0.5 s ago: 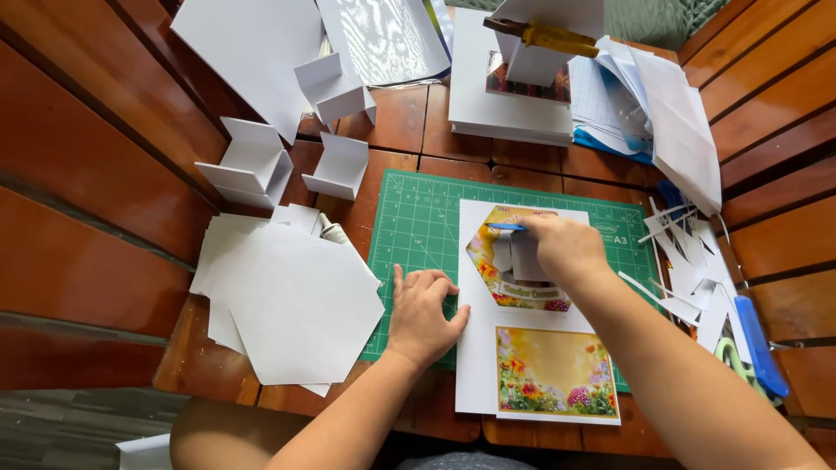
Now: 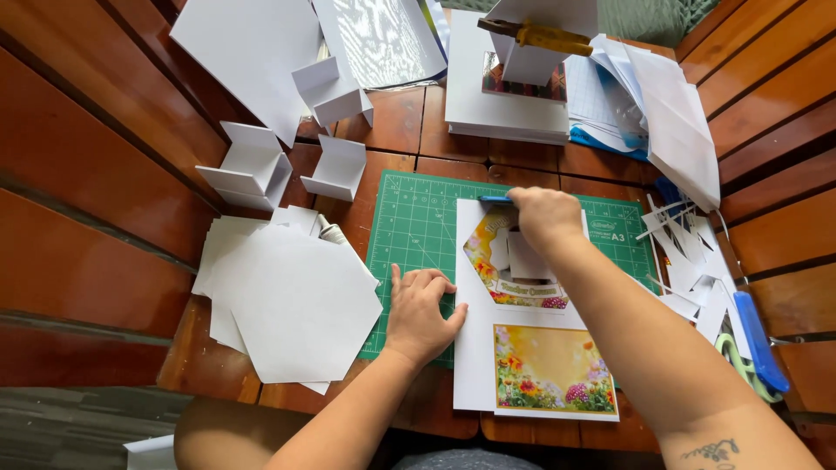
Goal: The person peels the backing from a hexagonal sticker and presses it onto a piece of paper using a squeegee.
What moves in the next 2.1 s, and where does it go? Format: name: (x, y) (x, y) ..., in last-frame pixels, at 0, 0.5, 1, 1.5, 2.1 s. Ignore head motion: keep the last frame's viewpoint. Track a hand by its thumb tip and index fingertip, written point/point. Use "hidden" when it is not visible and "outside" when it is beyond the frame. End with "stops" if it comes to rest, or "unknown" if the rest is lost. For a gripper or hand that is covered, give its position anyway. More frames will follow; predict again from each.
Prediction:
blue squeegee: (499, 201) (502, 223) (553, 215) (504, 291) (508, 254)
right hand: (532, 198)/(516, 201) (538, 224)/(515, 222) (574, 222)/(564, 216) (543, 302)/(521, 295) (524, 256)/(530, 252)

